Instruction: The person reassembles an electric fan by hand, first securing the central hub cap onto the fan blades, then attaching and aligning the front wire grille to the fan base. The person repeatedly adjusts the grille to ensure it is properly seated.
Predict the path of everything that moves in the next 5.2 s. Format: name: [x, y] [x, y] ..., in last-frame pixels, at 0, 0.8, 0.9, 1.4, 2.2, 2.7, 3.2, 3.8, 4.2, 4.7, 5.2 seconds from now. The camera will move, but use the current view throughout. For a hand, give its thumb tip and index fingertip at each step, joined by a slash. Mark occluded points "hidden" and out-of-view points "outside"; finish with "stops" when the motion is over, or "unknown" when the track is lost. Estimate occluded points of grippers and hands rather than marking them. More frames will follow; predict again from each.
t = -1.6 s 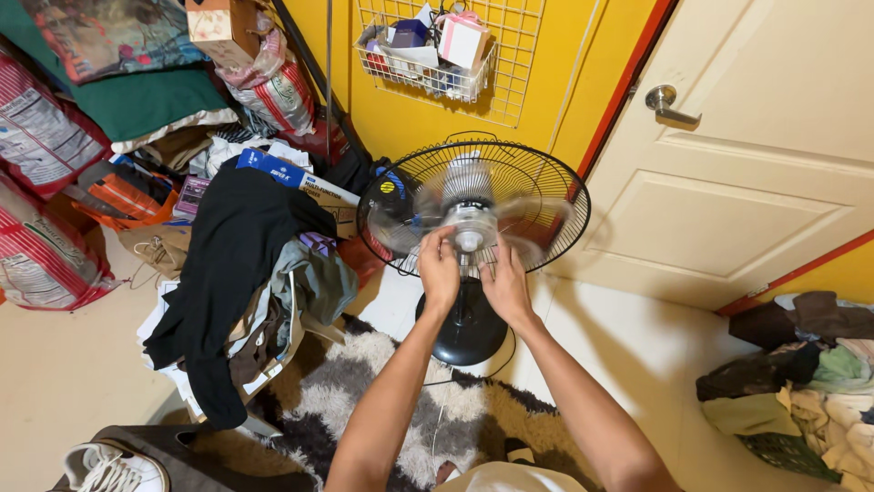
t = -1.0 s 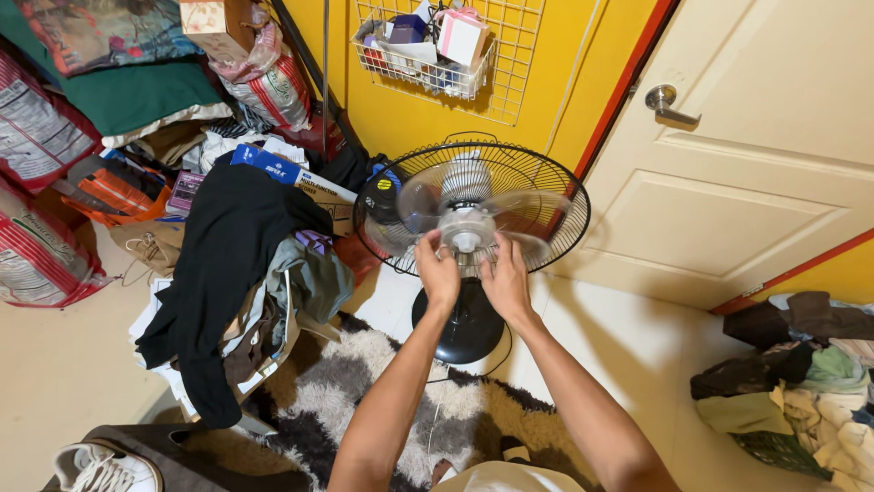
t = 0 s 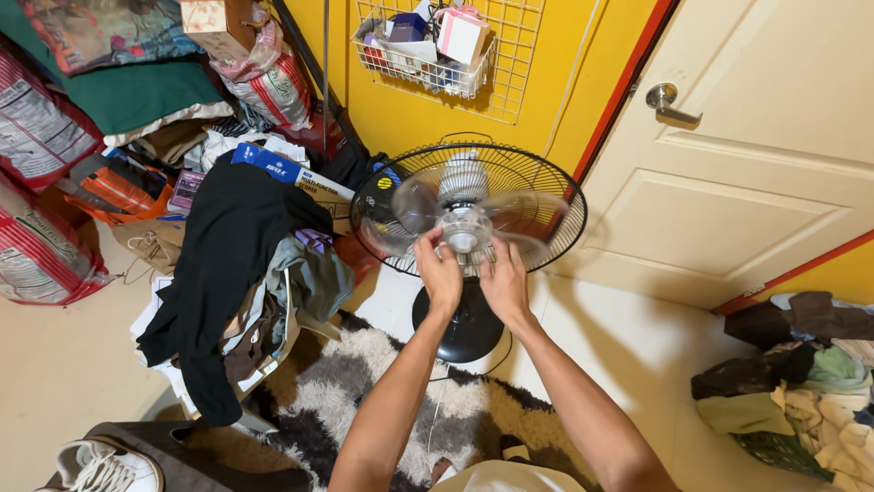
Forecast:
left hand: [443, 244]/[439, 232] [442, 246]/[435, 233] [441, 246]/[430, 236] [443, 246]/[434, 235] [443, 243]/[434, 230] [458, 240]/[457, 228] [444, 241]/[436, 231] [437, 244]/[428, 235] [445, 242]/[443, 228] [446, 240]/[437, 226] [435, 243]/[428, 231]

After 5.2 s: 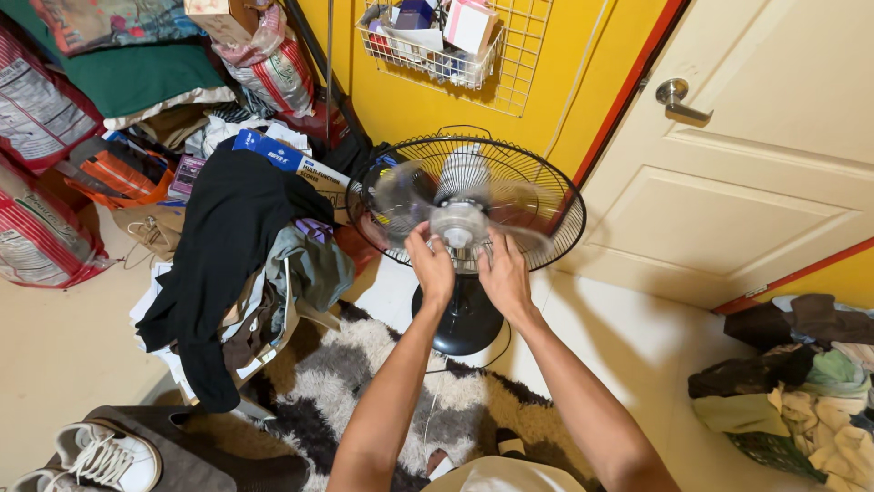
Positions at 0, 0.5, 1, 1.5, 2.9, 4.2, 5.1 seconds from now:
left hand: [435, 237]/[428, 224] [441, 240]/[430, 226] [444, 244]/[434, 230] [465, 232]/[453, 244] [436, 234]/[456, 250] [438, 233]/[433, 220] [436, 236]/[426, 222]
right hand: [484, 251]/[490, 227] [483, 249]/[490, 229] [480, 252]/[490, 224] [481, 239]/[479, 223] [508, 240]/[505, 235] [476, 255]/[472, 238] [476, 252]/[479, 230]

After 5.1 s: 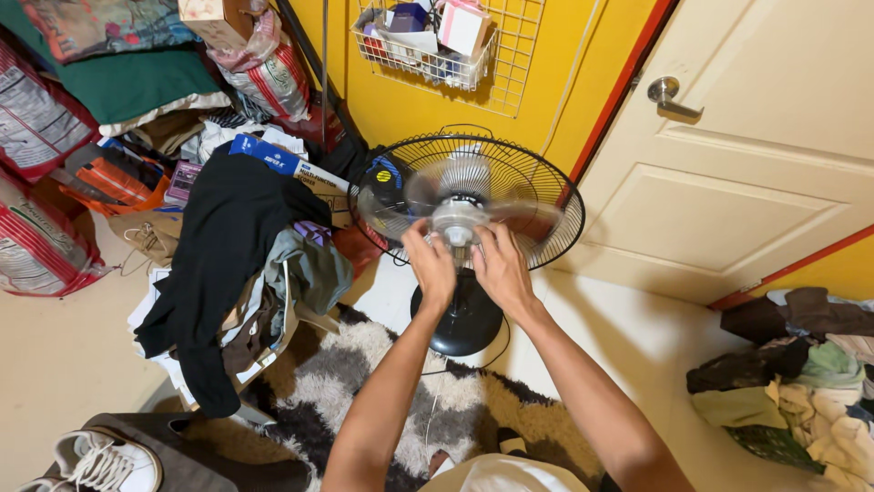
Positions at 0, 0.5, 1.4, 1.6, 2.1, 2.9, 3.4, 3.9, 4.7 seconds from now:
left hand: [434, 234]/[424, 221] [436, 236]/[430, 221] [445, 235]/[443, 238] [458, 233]/[451, 248] [457, 227]/[465, 243] [455, 227]/[461, 242] [438, 227]/[434, 219] [429, 233]/[424, 227] [442, 248]/[431, 232]
right hand: [474, 249]/[477, 227] [476, 250]/[479, 229] [480, 256]/[484, 229] [482, 256]/[485, 236] [548, 215]/[554, 199] [579, 204]/[586, 186] [482, 253]/[494, 218] [483, 246]/[489, 221] [477, 261]/[482, 238]

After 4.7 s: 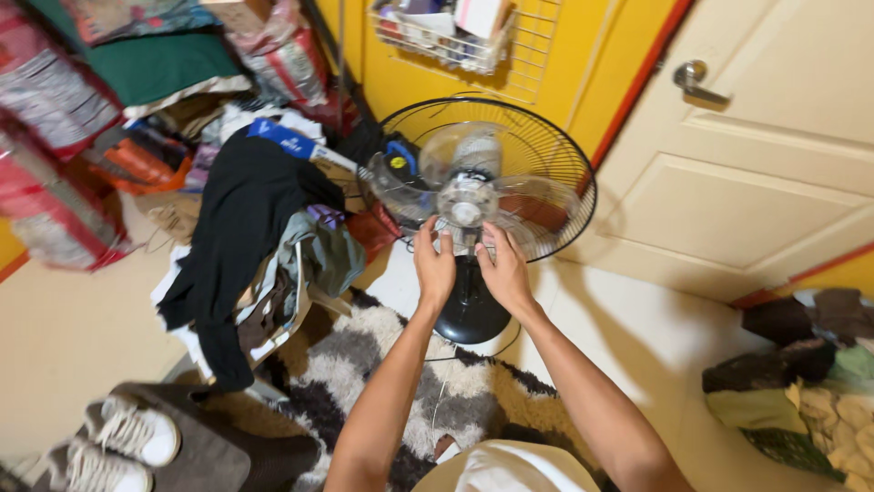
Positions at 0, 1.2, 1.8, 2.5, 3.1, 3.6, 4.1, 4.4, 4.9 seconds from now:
clear plastic fan blades: [468, 202] [473, 225] stops
round wire front grille with black center disc: hidden outside outside outside outside outside outside outside [417, 433]
left hand: [445, 233]/[435, 217] outside outside outside outside outside outside outside [305, 437]/[294, 416]
right hand: [479, 247]/[485, 224] outside outside outside/[353, 476] [371, 477]/[359, 463] [384, 424]/[367, 409] [464, 357]/[443, 345] [465, 377]/[444, 337] [479, 288]/[468, 290]

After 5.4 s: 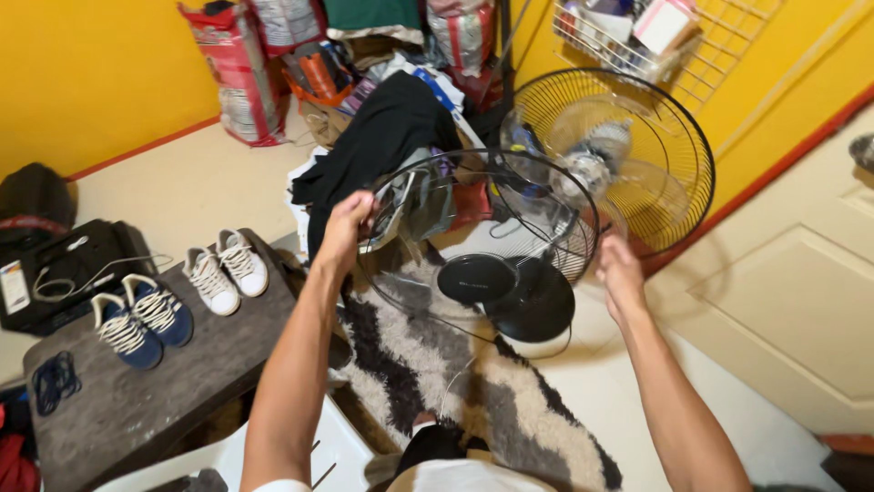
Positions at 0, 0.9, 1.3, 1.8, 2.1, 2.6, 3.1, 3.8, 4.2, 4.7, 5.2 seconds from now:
round wire front grille with black center disc: [478, 269] [520, 251] [536, 242] [514, 230] [510, 230] [531, 240] [568, 209] [550, 216] [553, 214] [547, 218] [525, 219]
left hand: [369, 198]/[375, 208] [404, 117]/[413, 116] [454, 130]/[456, 153] [494, 132]/[481, 151] [505, 141]/[504, 147] [455, 119]/[467, 121] [456, 141]/[471, 151] [459, 116]/[467, 124] [461, 111]/[463, 126] [466, 106]/[469, 122] [507, 121]/[510, 133]
right hand: [607, 240]/[602, 233] [661, 271]/[640, 286] [653, 294]/[633, 292] [629, 202]/[639, 184] [608, 193]/[603, 207] [690, 249]/[676, 240] [704, 270]/[677, 274] [678, 271]/[655, 274] [674, 272]/[656, 272] [648, 281]/[640, 272] [672, 211]/[670, 206]

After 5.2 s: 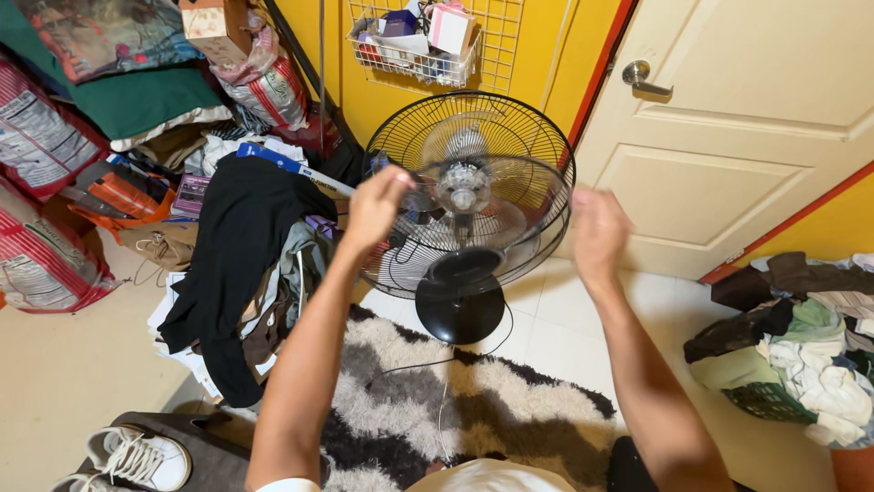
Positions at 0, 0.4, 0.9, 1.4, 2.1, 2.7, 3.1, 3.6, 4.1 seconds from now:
round wire front grille with black center disc: [466, 254] [452, 265] [468, 257] [469, 259] [458, 274] [461, 257] [469, 233] [469, 198] [461, 187]
left hand: [404, 174]/[410, 183] [476, 206]/[474, 198] [335, 191]/[341, 182] [355, 202]/[357, 193] [458, 208]/[456, 198] [456, 207]/[453, 205] [420, 145]/[414, 145] [412, 96]/[404, 96] [412, 96]/[407, 97]
right hand: [582, 194]/[576, 190] [509, 213]/[513, 222] [598, 213]/[582, 214] [596, 214]/[584, 224] [505, 222]/[497, 218] [513, 213]/[513, 208] [525, 147]/[525, 147] [512, 90]/[518, 89] [510, 91]/[515, 88]

